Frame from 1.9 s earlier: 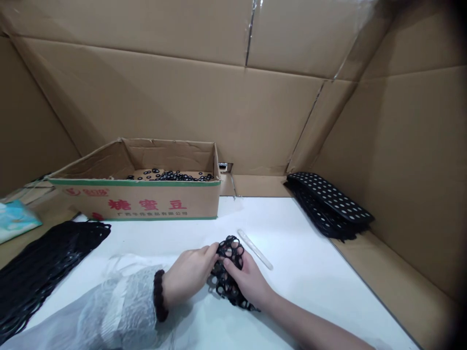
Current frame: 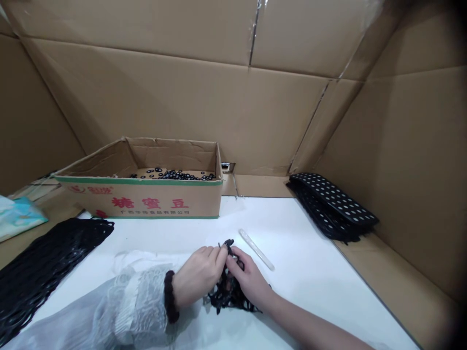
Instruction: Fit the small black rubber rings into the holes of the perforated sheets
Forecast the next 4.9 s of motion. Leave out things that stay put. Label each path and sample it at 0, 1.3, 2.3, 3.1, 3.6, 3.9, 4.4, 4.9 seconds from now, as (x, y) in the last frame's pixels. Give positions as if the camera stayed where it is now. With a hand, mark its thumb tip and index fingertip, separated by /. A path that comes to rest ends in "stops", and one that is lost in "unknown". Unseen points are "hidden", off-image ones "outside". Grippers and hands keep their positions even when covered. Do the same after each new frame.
small black rubber ring: hidden hidden hidden hidden (205, 213) (161, 155) (169, 238) hidden
left hand: (220, 258)/(227, 253) (221, 257)/(221, 244) (220, 264)/(227, 251) (214, 234)/(218, 241) (198, 209)/(198, 217) (157, 155)/(158, 158) (175, 165)/(172, 169) (175, 236)/(180, 240)
right hand: (227, 258)/(220, 254) (223, 263)/(221, 263) (224, 264)/(221, 259) (222, 260)/(223, 262) (229, 259)/(230, 263) (224, 262)/(230, 262) (230, 255)/(231, 250) (228, 257)/(228, 251)

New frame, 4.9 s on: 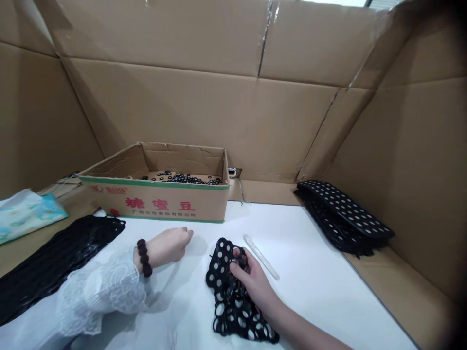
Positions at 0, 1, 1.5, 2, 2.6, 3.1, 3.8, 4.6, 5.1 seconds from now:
black perforated sheet: (232, 294) (237, 302) (233, 312) (229, 316) (231, 304) (232, 306) (233, 302) (235, 297) (236, 298)
left hand: (181, 238)/(186, 242) (222, 264)/(233, 249) (221, 273)/(228, 267) (217, 275)/(221, 278) (159, 146)/(159, 148) (187, 154)/(183, 160) (217, 267)/(217, 260) (221, 267)/(219, 256) (223, 266)/(220, 262)
right hand: (232, 262)/(233, 256) (232, 262)/(227, 261) (228, 271)/(226, 279) (226, 276)/(222, 290) (225, 275)/(225, 272) (228, 274)/(228, 273) (229, 269)/(230, 261) (233, 266)/(231, 255) (232, 267)/(230, 255)

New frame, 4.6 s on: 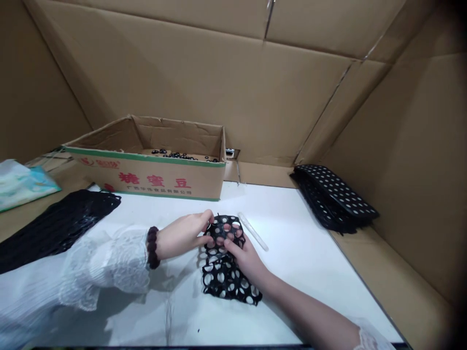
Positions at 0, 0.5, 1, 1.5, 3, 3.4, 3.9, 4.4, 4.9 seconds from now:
black perforated sheet: (226, 262) (227, 263) (224, 267) (221, 267) (226, 222) (245, 235) (231, 233) (226, 241) (230, 248)
left hand: (214, 237)/(212, 228) (217, 236)/(214, 233) (215, 227)/(212, 236) (212, 231)/(210, 236) (210, 201)/(221, 186) (112, 66)/(121, 86) (188, 129)/(190, 129) (216, 210)/(219, 208) (150, 113)/(159, 128)
right hand: (226, 237)/(225, 228) (225, 237)/(223, 228) (225, 239)/(220, 231) (223, 242)/(217, 232) (210, 194)/(214, 216) (233, 197)/(240, 203) (229, 207)/(225, 211) (220, 219)/(218, 216) (228, 227)/(228, 218)

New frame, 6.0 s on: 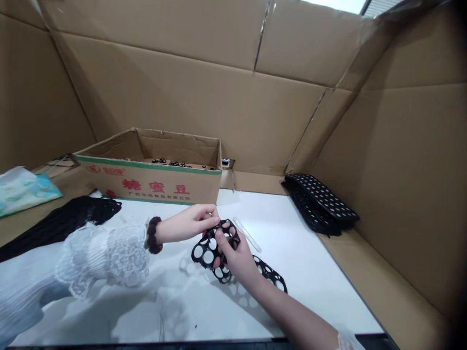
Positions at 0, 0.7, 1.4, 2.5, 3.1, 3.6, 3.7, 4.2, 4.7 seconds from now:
black perforated sheet: (225, 255) (222, 258) (222, 257) (237, 248) (172, 233) (98, 230) (94, 228) outside outside
left hand: (223, 218)/(217, 227) (215, 223)/(211, 227) (218, 217)/(217, 228) unknown
right hand: (218, 231)/(217, 231) (216, 234)/(211, 233) (216, 241)/(210, 239) (241, 237)/(237, 238) (207, 239)/(206, 236) (159, 227)/(163, 216) (151, 231)/(156, 223) (86, 191)/(107, 189) (85, 196)/(97, 192)

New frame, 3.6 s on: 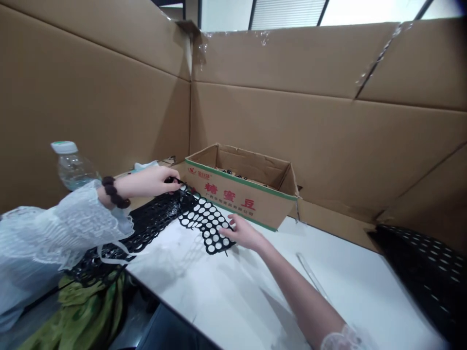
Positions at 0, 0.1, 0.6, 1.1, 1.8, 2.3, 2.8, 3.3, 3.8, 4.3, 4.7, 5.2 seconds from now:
black perforated sheet: (204, 220) (199, 217) (138, 197) (136, 229) (144, 224) (190, 222) stops
left hand: (181, 186)/(178, 189) (177, 186)/(174, 189) (113, 201)/(107, 204) (123, 225)/(116, 218) (143, 221)/(143, 209) (233, 177)/(225, 183) (303, 182)/(299, 188) (309, 195)/(307, 198) (317, 218)/(316, 225) (308, 216)/(305, 224) (288, 258)/(290, 245) (260, 232)/(262, 234)
right hand: (225, 231)/(228, 222) (216, 233)/(220, 226) (186, 185)/(195, 187) (180, 188)/(185, 186) (175, 200)/(188, 188) (184, 249)/(196, 207) (252, 246)/(247, 248) (259, 245)/(256, 248) (265, 250)/(260, 256) (275, 249)/(273, 265) (287, 246)/(288, 265) (271, 265)/(272, 242)

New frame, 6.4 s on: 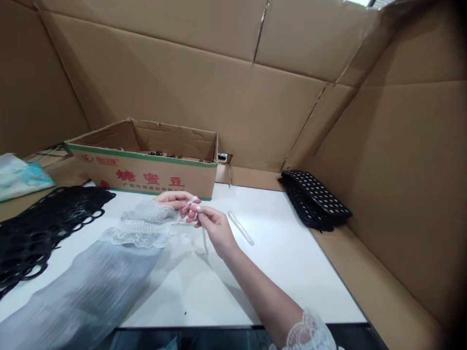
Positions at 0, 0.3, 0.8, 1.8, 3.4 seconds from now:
left hand: (190, 205)/(197, 202) (189, 208)/(190, 201) (194, 215)/(190, 211) (191, 207)/(188, 201) (185, 186)/(182, 188)
right hand: (198, 211)/(190, 210) (193, 211)/(196, 211) (191, 214)/(185, 217) (191, 217)/(184, 218) (156, 278)/(160, 247)

